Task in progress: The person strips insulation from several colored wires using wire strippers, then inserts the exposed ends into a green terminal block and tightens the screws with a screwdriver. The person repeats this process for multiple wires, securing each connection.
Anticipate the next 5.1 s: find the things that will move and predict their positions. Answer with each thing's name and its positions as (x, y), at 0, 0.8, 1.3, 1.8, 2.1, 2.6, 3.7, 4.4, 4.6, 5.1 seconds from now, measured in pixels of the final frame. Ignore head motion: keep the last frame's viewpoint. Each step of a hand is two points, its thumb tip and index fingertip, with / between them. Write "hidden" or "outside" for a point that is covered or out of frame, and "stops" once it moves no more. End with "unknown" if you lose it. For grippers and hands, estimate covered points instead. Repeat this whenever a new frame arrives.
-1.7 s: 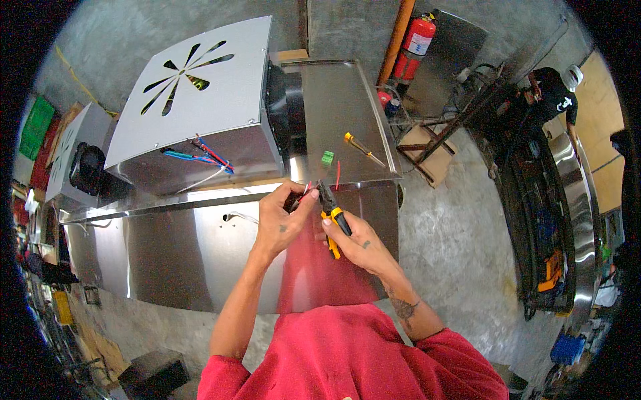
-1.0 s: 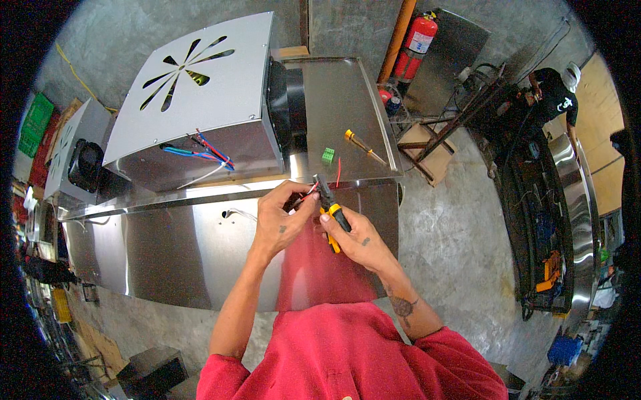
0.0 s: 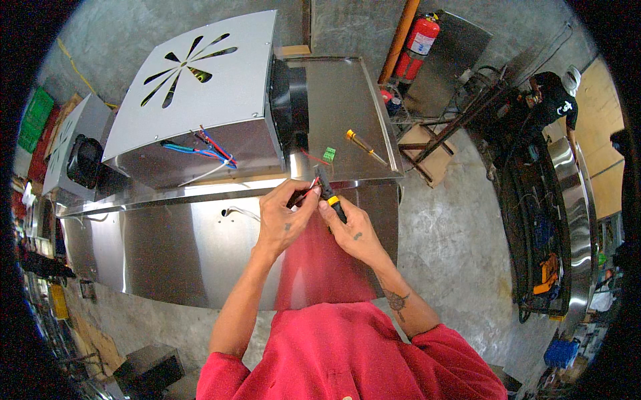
yellow and black pliers: (333, 200) (330, 198) (332, 197) (333, 198) (333, 196) (364, 184) (346, 273) (327, 145) stops
cable with red, white and black wires: (304, 192) (305, 190) (307, 189) (306, 189) (303, 189) (294, 181) (269, 209) (270, 220) (269, 222) (273, 218)
long thin reddish wire piece: hidden (345, 185) (366, 178) (367, 180) (359, 171) (347, 157) stops
left hand: (316, 192)/(311, 189) (314, 193)/(309, 188) (315, 190)/(311, 186) (316, 188)/(310, 190) (315, 187)/(310, 194) (308, 182)/(302, 184) (282, 208)/(275, 202) (280, 219)/(275, 215) (279, 220)/(274, 218) (285, 218)/(278, 214)
right hand: (322, 206)/(328, 212) (320, 205)/(330, 205) (321, 204)/(331, 207) (321, 204)/(332, 208) (321, 204)/(333, 207) (345, 196)/(358, 196) (351, 281)/(356, 273) (326, 158)/(338, 150) (328, 155)/(341, 146) (330, 160)/(341, 152)

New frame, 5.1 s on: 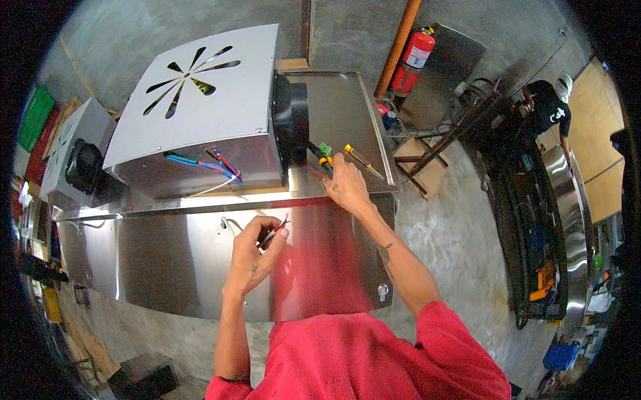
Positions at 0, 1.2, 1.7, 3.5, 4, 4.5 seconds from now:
yellow and black pliers: (324, 161) (322, 205) (314, 229) (307, 237) (308, 233) (308, 231)
cable with red, white and black wires: (273, 233) (283, 224) (274, 222) (284, 227) stops
left hand: (285, 233)/(277, 229) (291, 227)/(287, 222) (284, 219)/(280, 216) (292, 230)/(284, 221) (292, 225)/(285, 219) (295, 224)/(286, 220)
right hand: (328, 176)/(339, 168) (302, 220)/(309, 216) (311, 236)/(302, 240) (299, 250)/(308, 252) (301, 243)/(311, 244) (302, 242)/(314, 243)

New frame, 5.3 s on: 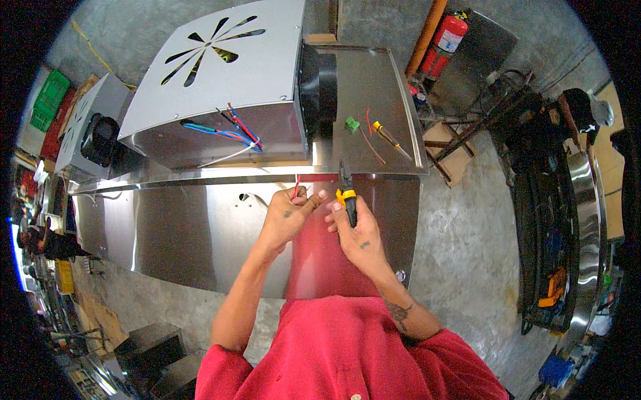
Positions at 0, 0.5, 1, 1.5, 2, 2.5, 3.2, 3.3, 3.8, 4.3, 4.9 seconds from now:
yellow and black pliers: (348, 194) (348, 175) (352, 181) (359, 181) (334, 209) (333, 209) (333, 209) (334, 209) (335, 208) (332, 208) (326, 207)
cable with red, white and black wires: (296, 190) (310, 197) (307, 199) (300, 194) (302, 193) (304, 195) (306, 195) (307, 195) (308, 194) (304, 194) (293, 199)
left hand: (323, 193)/(302, 212) (321, 200)/(309, 209) (324, 204)/(308, 209) (315, 193)/(310, 190) (314, 192)/(310, 184) (315, 198)/(309, 187) (317, 199)/(311, 188) (318, 199)/(312, 187) (317, 196)/(312, 186) (318, 198)/(309, 193) (321, 200)/(303, 213)
right hand: (333, 207)/(334, 205) (326, 194)/(333, 183) (327, 194)/(337, 189) (337, 194)/(342, 193) (328, 219)/(330, 227) (327, 220)/(332, 226) (325, 220)/(334, 226) (326, 220)/(334, 226) (326, 218)/(338, 223) (325, 219)/(337, 222) (320, 221)/(330, 224)

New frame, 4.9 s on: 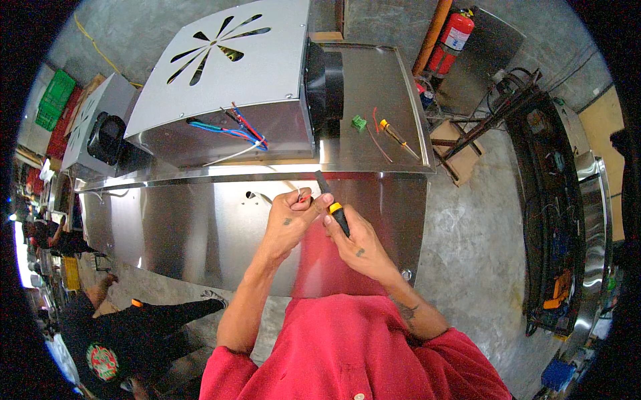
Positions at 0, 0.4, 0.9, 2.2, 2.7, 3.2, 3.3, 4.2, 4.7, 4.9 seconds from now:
yellow and black pliers: (334, 206) (356, 192) (348, 186) (352, 179) (353, 177) (354, 181) (355, 181) (337, 208) stops
cable with red, white and black wires: (301, 197) (306, 196) (315, 203) (321, 197) (321, 197) (315, 197) (313, 198) (308, 192) stops
left hand: (329, 199)/(310, 212) (329, 198)/(312, 212) (327, 205)/(313, 215) (336, 208)/(321, 206) (335, 209)/(321, 200) (325, 199)/(324, 197) (324, 198)/(322, 198) (321, 193)/(315, 187) stops
right hand: (326, 220)/(337, 223) (336, 208)/(342, 201) (328, 204)/(332, 192) (331, 195)/(338, 187) (332, 194)/(342, 189) (332, 196)/(341, 191) (333, 196)/(341, 191) (334, 218)/(336, 222) (330, 218)/(341, 225) (329, 218)/(341, 223)

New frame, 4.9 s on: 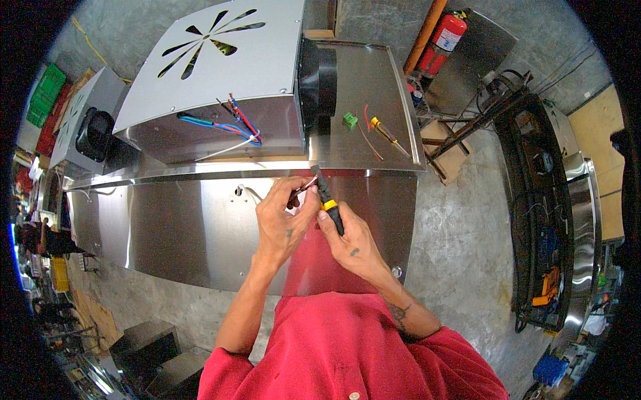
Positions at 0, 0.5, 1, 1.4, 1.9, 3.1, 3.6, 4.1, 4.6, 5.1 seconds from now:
yellow and black pliers: (329, 204) (329, 202) (331, 202) (328, 201) (347, 189) (389, 105) stops
cable with red, white and black wires: (301, 189) (302, 189) (300, 190) (288, 186) (293, 188) (284, 193) (286, 195) (287, 198) (278, 192) (279, 197)
left hand: (314, 191)/(307, 181) (314, 188)/(307, 180) (315, 190)/(307, 191) (319, 190)/(290, 205) (316, 189)/(297, 209) (288, 196)/(288, 193) (289, 199)/(284, 192) (292, 197)/(286, 190) (282, 196)/(278, 189) (287, 200)/(285, 197)
right hand: (320, 215)/(332, 220) (320, 213)/(334, 217) (321, 214)/(334, 217) (320, 216)/(323, 216) (337, 201)/(336, 204) (318, 178)/(318, 175) (294, 192)/(296, 190) (298, 194)/(302, 188) (291, 194)/(293, 192) (299, 197)/(303, 191)

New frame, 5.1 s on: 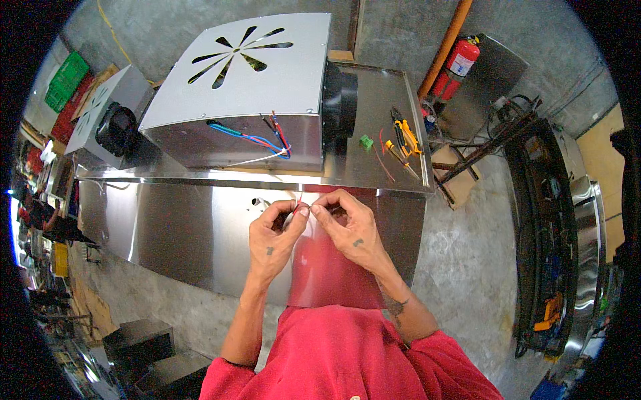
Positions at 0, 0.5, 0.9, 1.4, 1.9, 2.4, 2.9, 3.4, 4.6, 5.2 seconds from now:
cable with red, white and black wires: (296, 208) (295, 213) (300, 216) (289, 215) (300, 218) stops
green terminal block: (367, 142) (367, 142) (367, 142) (367, 141) (334, 199) (331, 210) (330, 210) (329, 210) (327, 214) (324, 212)
left hand: (304, 212)/(302, 209) (306, 215)/(303, 211) (309, 220)/(305, 213) (302, 215)/(299, 212) (310, 218)/(308, 215) (314, 222)/(312, 217) (316, 223)/(312, 216) (316, 222)/(311, 215) (321, 226)/(317, 203) (319, 225)/(314, 206)
right hand: (315, 210)/(319, 205) (319, 218)/(321, 205) (318, 214)/(316, 227) (371, 144)/(380, 136) (341, 203)/(337, 192) (336, 216)/(332, 201) (335, 217)/(333, 200) (333, 218)/(334, 200) (331, 224)/(332, 206) (403, 160)/(407, 151)

